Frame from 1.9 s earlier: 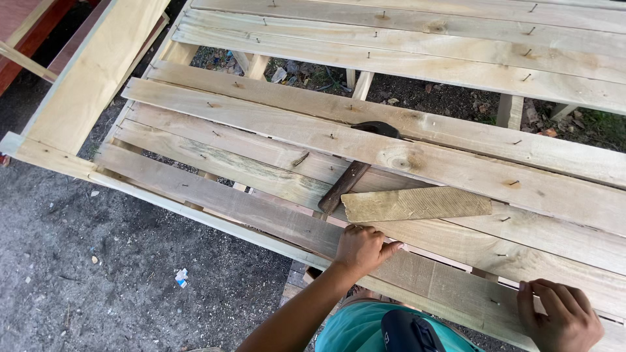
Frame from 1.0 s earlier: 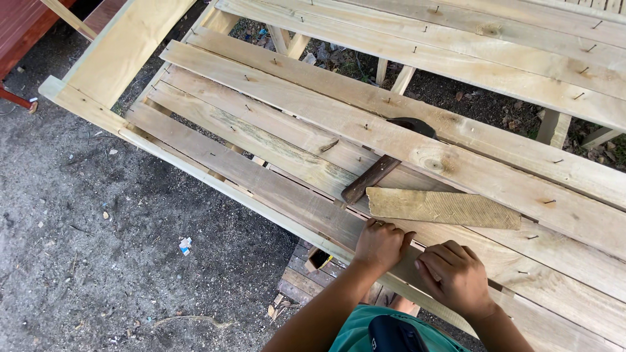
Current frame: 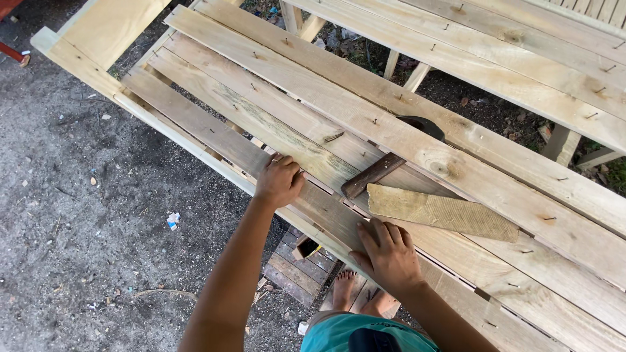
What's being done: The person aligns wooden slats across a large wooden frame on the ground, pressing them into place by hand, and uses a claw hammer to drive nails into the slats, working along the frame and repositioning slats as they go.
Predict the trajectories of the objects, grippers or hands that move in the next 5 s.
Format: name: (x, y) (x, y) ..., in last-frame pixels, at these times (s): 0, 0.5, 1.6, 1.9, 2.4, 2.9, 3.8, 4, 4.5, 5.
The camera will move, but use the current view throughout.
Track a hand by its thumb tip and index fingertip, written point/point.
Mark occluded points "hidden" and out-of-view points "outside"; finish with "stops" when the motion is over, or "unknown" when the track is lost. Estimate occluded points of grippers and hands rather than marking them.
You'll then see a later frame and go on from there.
long grey-brown wooden slat: (357, 233) (352, 236) (306, 202) (307, 208) (303, 205) (302, 204) (380, 257) stops
long pale wooden slat with a knot: (442, 163) (442, 163) (442, 163) (442, 163) (442, 163) (442, 163) (442, 163) (453, 165) (451, 167) (480, 129)
left hand: (305, 171)/(297, 171) (304, 165)/(300, 171) (219, 107)/(189, 99) (216, 119)/(195, 105) (130, 68)/(114, 55) (178, 96)/(156, 76) (403, 182)/(409, 166) (416, 184)/(440, 154) (433, 192)/(451, 147) (467, 154)/(488, 110)
right hand: (352, 254)/(361, 226) (379, 254)/(386, 231) (294, 208)/(286, 195) (300, 215)/(293, 206) (305, 218)/(303, 213) (308, 218)/(304, 212) (460, 228)/(457, 214) (513, 232)/(545, 210) (552, 259)/(596, 219) (601, 220)/outside

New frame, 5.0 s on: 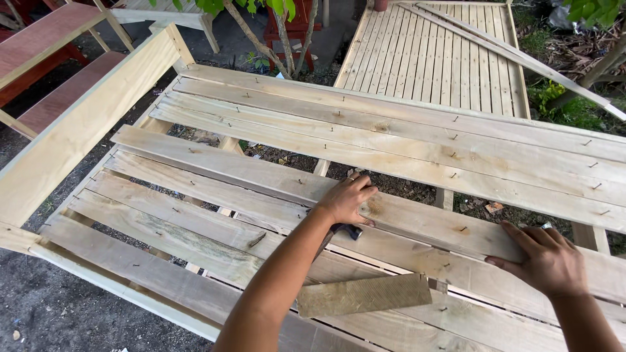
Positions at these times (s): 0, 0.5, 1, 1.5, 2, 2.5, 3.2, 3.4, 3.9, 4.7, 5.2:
claw hammer: (333, 235) (333, 235) (333, 235) (333, 235) (333, 235) (333, 235) (319, 244) (321, 246) (350, 264) outside outside
short rough-sawn wooden block: (364, 295) (364, 295) (364, 295) (364, 295) (364, 295) (364, 295) (380, 275) (450, 240) (467, 254) stops
long grey-brown wooden slat: (293, 334) (293, 334) (293, 334) (293, 334) (293, 334) (293, 334) (293, 334) (293, 334) (293, 334) outside outside
long pale wooden slat with a knot: (374, 206) (378, 198) (379, 202) (380, 193) (379, 194) (379, 193) (378, 186) stops
left hand: (373, 227)/(376, 189) (381, 220)/(384, 179) (378, 221)/(375, 185) (378, 210)/(374, 180) (376, 209)/(373, 178) (369, 201)/(365, 182) (316, 256)/(304, 235) (323, 262)/(315, 240) (344, 279)/(336, 279) outside/(356, 330) outside/(349, 327)
right hand: (489, 260)/(507, 224) (485, 251)/(500, 217) (466, 247)/(480, 212) (468, 231)/(480, 199) (472, 226)/(483, 204) (447, 230)/(463, 207) (416, 305)/(426, 265) (468, 279)/(496, 253) (408, 309)/(421, 288) outside outside/(379, 341)

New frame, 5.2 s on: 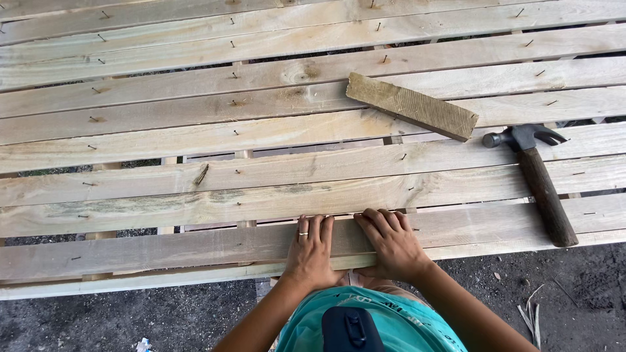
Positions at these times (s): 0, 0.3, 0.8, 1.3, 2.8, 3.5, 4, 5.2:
long grey-brown wooden slat: (337, 237) (338, 238) (339, 239) (229, 246) (153, 250) (159, 261) (170, 259) (152, 259)
left hand: (346, 272)/(326, 216) (346, 272)/(327, 218) (348, 270)/(330, 218) (167, 256)/(155, 241) (73, 252)/(22, 273) (75, 267)/(37, 300) (49, 271)/(10, 296) (23, 284)/outside
right hand: (361, 275)/(355, 213) (361, 273)/(362, 214) (357, 275)/(356, 216) (217, 302)/(192, 242) (154, 273)/(168, 227) (154, 283)/(166, 234) (75, 276)/(97, 265) (97, 269)/(125, 244)

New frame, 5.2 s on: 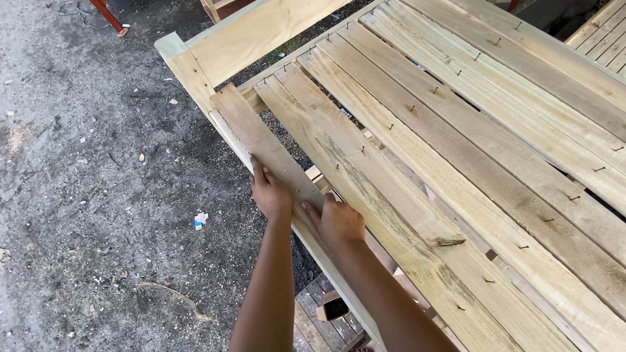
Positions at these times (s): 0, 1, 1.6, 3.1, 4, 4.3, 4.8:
long grey-brown wooden slat: (337, 240) (326, 229) (321, 234) (377, 295) outside outside outside
left hand: (264, 162)/(249, 148) (267, 178)/(255, 185) (269, 181)/(260, 188) (307, 188)/(288, 169) outside outside outside
right hand: (304, 204)/(329, 203) (233, 83)/(247, 110) (204, 93)/(220, 116) (402, 202)/(408, 228) outside outside outside

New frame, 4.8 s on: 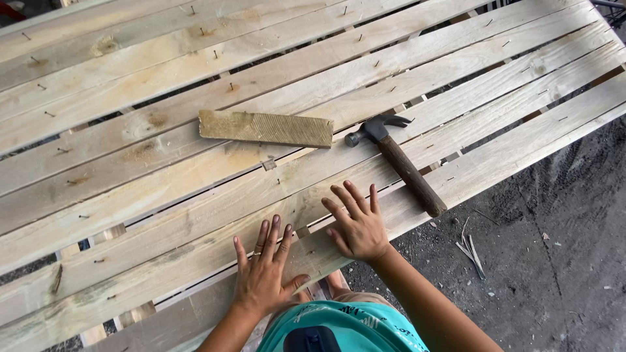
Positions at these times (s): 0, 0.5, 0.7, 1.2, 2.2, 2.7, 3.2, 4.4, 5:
claw hammer: (398, 159) (398, 159) (398, 159) (398, 159) (398, 159) (398, 159) (398, 159) (494, 127) (494, 112)
long grey-brown wooden slat: (308, 259) (295, 266) (298, 263) (330, 245) (390, 214) (390, 211) (369, 221) (347, 239) (347, 240)
left hand: (310, 275)/(288, 224) (283, 251)/(269, 224) (318, 279)/(298, 242) (388, 245)/(370, 194) (405, 229)/(383, 200) (407, 232)/(384, 201) (391, 220)/(373, 207) (415, 232)/(396, 197) (416, 237)/(392, 196)
right hand: (329, 227)/(324, 197) (335, 221)/(333, 213) (347, 224)/(345, 210) (397, 175)/(420, 167) (476, 148)/(526, 165) (496, 153)/(523, 161) (383, 146)/(406, 126) (502, 138)/(503, 132) (504, 129)/(500, 127)

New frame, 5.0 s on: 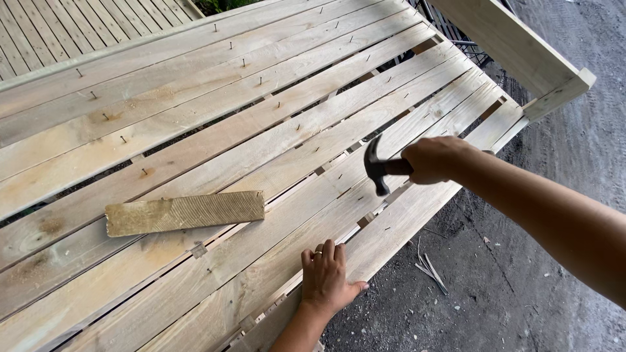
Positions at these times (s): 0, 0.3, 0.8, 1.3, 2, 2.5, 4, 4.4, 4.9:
claw hammer: (403, 167) (405, 173) (391, 239) outside outside outside outside outside outside
long grey-brown wooden slat: (298, 308) (296, 304) outside outside outside outside outside stops
left hand: (366, 290)/(336, 251) (365, 287)/(335, 249) (215, 294)/(213, 276) outside/(221, 333) (234, 347)/(209, 317) (226, 336)/(200, 308) (223, 328)/(210, 298) (219, 330)/(200, 300) (209, 327)/(184, 303)
right hand: (418, 175)/(415, 173) (419, 180)/(420, 178) (389, 250)/(398, 238) outside/(366, 339) outside/(355, 343) outside (330, 323)/(328, 341) (323, 325)/(320, 349) outside

